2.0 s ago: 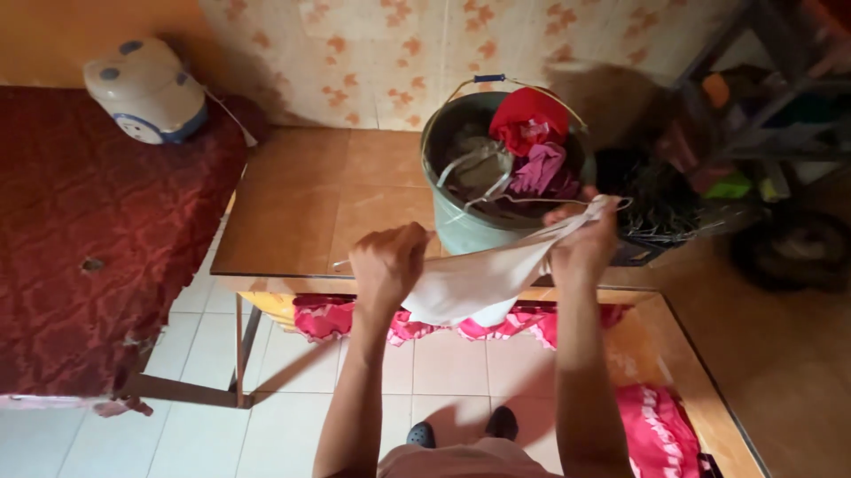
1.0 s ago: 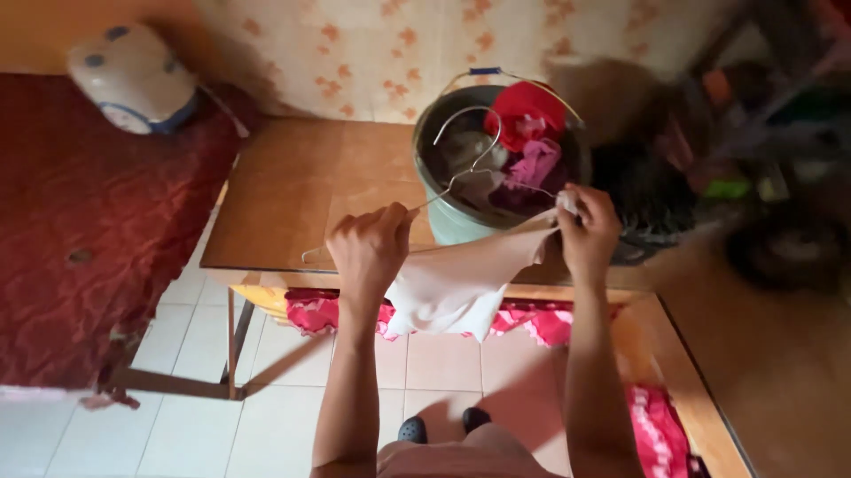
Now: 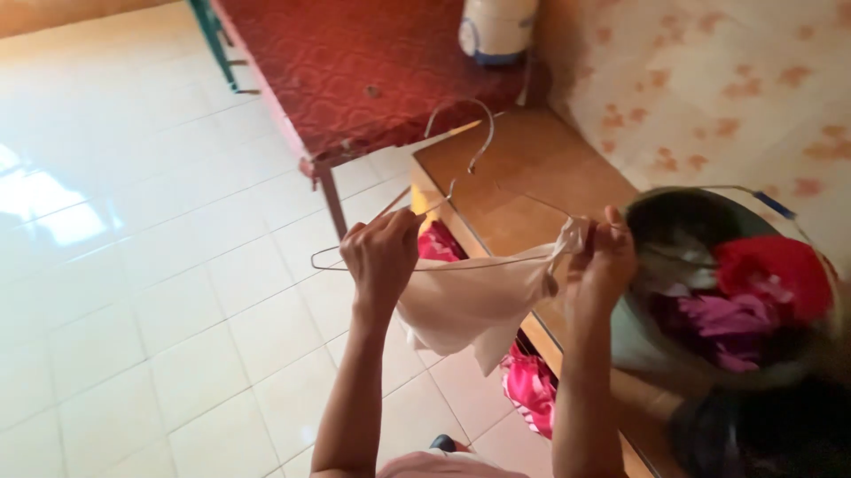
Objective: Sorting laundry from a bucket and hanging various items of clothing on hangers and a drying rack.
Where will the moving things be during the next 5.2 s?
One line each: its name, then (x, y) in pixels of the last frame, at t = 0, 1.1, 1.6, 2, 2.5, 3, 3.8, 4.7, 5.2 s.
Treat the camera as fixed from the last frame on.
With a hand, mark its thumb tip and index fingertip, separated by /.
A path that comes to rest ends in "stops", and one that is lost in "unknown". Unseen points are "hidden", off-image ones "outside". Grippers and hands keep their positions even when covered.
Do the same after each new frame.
pale pinkish-white tank top: (468, 303) outside outside outside outside outside outside hidden hidden
wire hanger: (465, 202) outside outside outside outside outside hidden hidden hidden
left hand: (422, 212)/(409, 233) outside outside outside outside outside outside unknown
right hand: (599, 225)/(606, 210) (109, 216)/(129, 211) outside outside outside outside outside unknown

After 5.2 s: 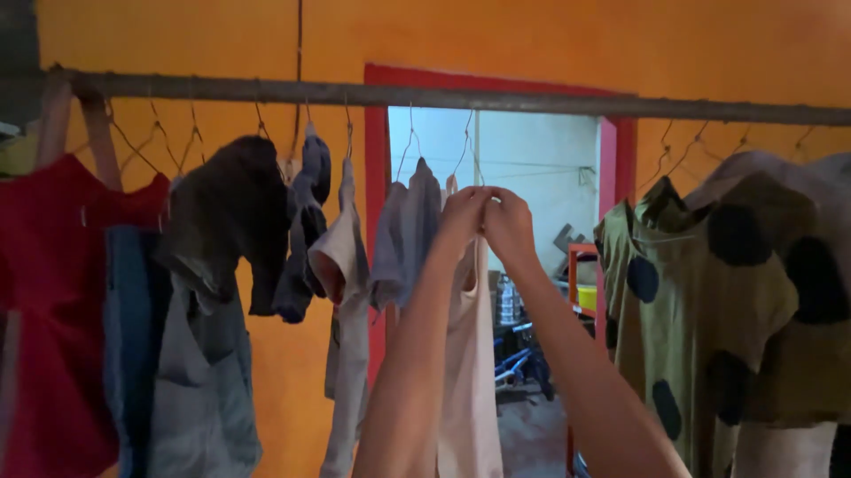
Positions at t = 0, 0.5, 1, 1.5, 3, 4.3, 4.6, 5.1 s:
pale pinkish-white tank top: (468, 352) (479, 366) (476, 376) (466, 386) hidden hidden hidden hidden
wire hanger: (468, 162) (483, 180) (483, 180) hidden hidden hidden hidden hidden
left hand: (485, 188)/(494, 195) (482, 304)/(471, 281) outside outside unknown
right hand: (493, 200)/(482, 193) (496, 338)/(504, 306) outside outside unknown

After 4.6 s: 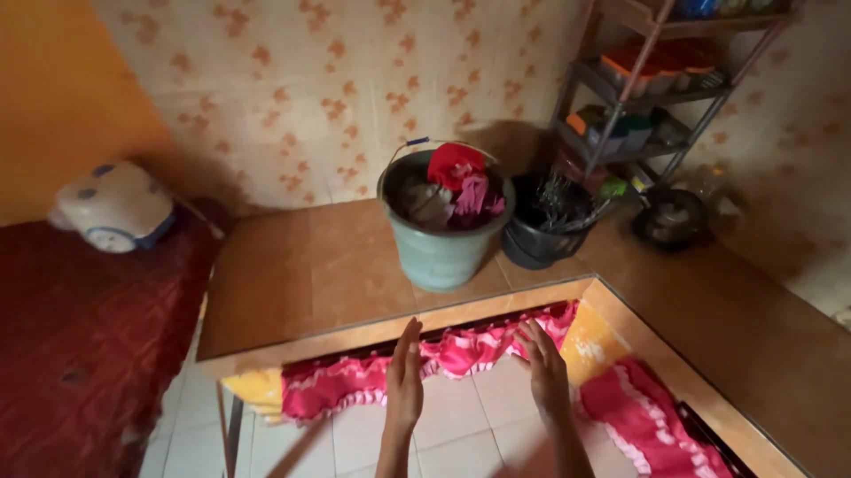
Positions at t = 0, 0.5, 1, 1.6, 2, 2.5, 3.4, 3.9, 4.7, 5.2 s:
magenta garment: (473, 195) (473, 195) (473, 185) (469, 175) (484, 174) hidden hidden hidden hidden hidden
pale grey-green garment: (428, 203) (428, 203) (430, 181) (426, 161) (440, 176) (438, 176) (418, 115) stops
dark blue-grey garment: hidden hidden hidden hidden hidden hidden (441, 114) (444, 106) (456, 111) (443, 75)
left hand: (413, 340)/(413, 320) (420, 224)/(419, 217) (458, 213)/(444, 183) (407, 158)/(409, 156) (441, 177)/(442, 186) (426, 229)/(416, 238) (459, 184)/(467, 181) (438, 180)/(428, 175) (469, 180)/(468, 185) (446, 170)/(430, 154)
right hand: (532, 340)/(531, 317) (504, 223)/(502, 214) (469, 200)/(473, 177) (475, 170)/(473, 157) (464, 193)/(456, 182) (475, 191)/(471, 184) (462, 169)/(462, 153) (470, 171)/(473, 159) (493, 163)/(493, 162) (459, 148)/(463, 143)

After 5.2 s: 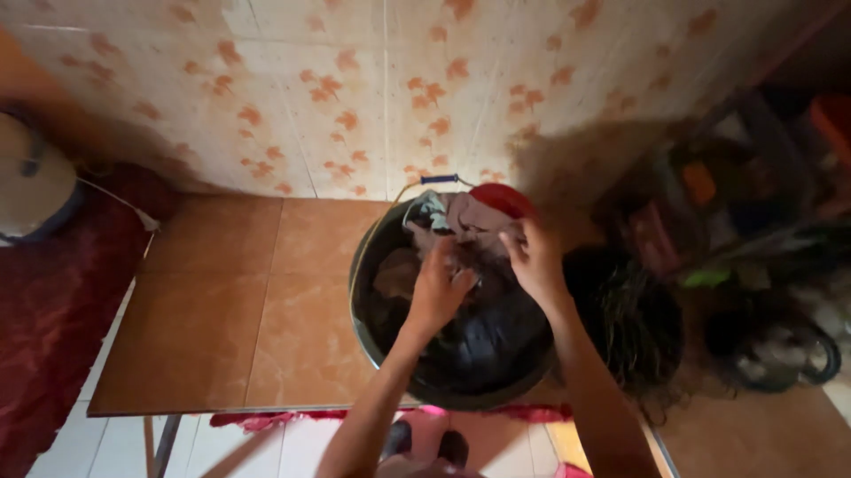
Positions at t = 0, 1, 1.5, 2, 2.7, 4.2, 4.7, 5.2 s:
brown shirt: (468, 228) (466, 249) (459, 293) (481, 229) (502, 246) (462, 399) outside outside
left hand: (468, 272)/(448, 236) (442, 254)/(439, 207) (422, 302)/(429, 266) (417, 219)/(411, 168) (445, 169)/(445, 137) (399, 365)/(444, 308) outside outside
right hand: (501, 235)/(510, 223) (509, 247)/(505, 224) (514, 288)/(526, 255) (574, 202)/(587, 192) (656, 217)/(652, 206) (548, 365)/(538, 327) outside outside/(459, 472)

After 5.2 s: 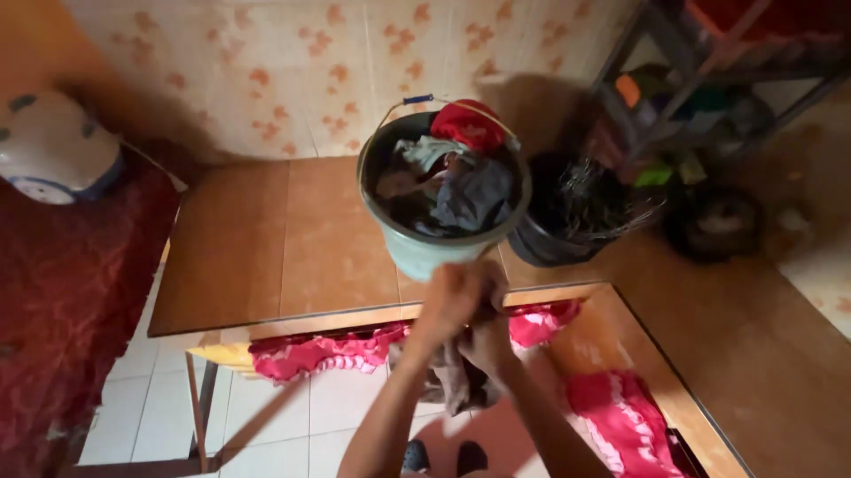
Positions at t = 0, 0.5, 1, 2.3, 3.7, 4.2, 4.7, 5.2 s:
brown shirt: (459, 358) (474, 281) (461, 306) (474, 316) (460, 325) (447, 320) (440, 307) (481, 322)
left hand: (488, 269)/(496, 285) (485, 356)/(487, 350) (434, 278)/(432, 270) (458, 290)/(474, 256) (453, 258)/(476, 264) (410, 275)/(400, 279) (447, 284)/(442, 260) (416, 289)/(410, 291)
right hand: (470, 309)/(473, 298) (469, 304)/(468, 275) (515, 288)/(494, 244) (502, 288)/(492, 271) (491, 300)/(490, 294) (496, 288)/(492, 273) (478, 259)/(482, 255) (582, 231)/(579, 233)

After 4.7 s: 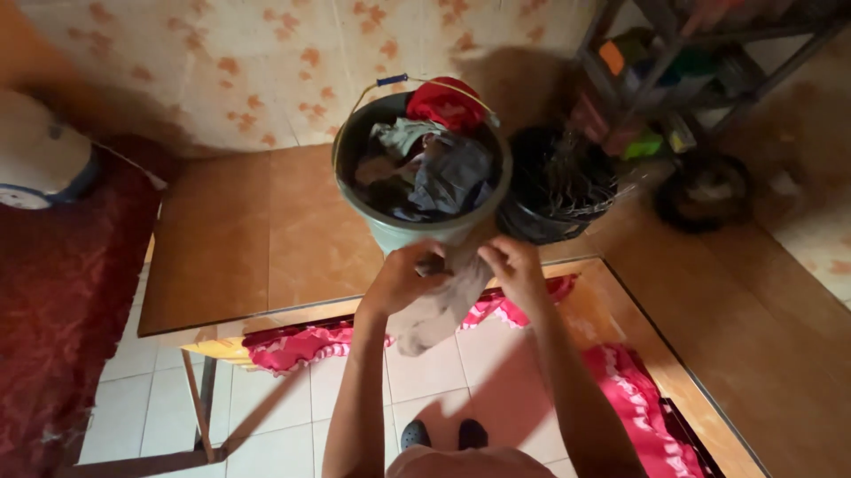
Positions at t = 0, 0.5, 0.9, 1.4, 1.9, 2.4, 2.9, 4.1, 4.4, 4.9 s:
brown shirt: (441, 300) (483, 313) (471, 281) (510, 260) (528, 238) (509, 257) (438, 285) (445, 275) (471, 288) (449, 301)
wire hanger: hidden hidden hidden hidden (601, 167) (554, 145) (543, 152) (452, 236) (453, 225) (455, 233)
left hand: (447, 277)/(441, 253) (417, 284)/(410, 286) (457, 230)/(456, 231) (539, 213)/(536, 213) (548, 199)/(542, 198) (524, 207)/(525, 198) (462, 228)/(469, 226) (362, 222)/(366, 221) (426, 238)/(426, 242) (420, 243)/(403, 256)
right hand: (476, 250)/(480, 246) (579, 216)/(576, 218) (513, 268)/(517, 259) (560, 170)/(564, 164) (568, 173)/(565, 180) (559, 168)/(568, 151) (595, 187)/(584, 204) (485, 240)/(491, 241) (473, 239)/(481, 245) (520, 255)/(527, 264)

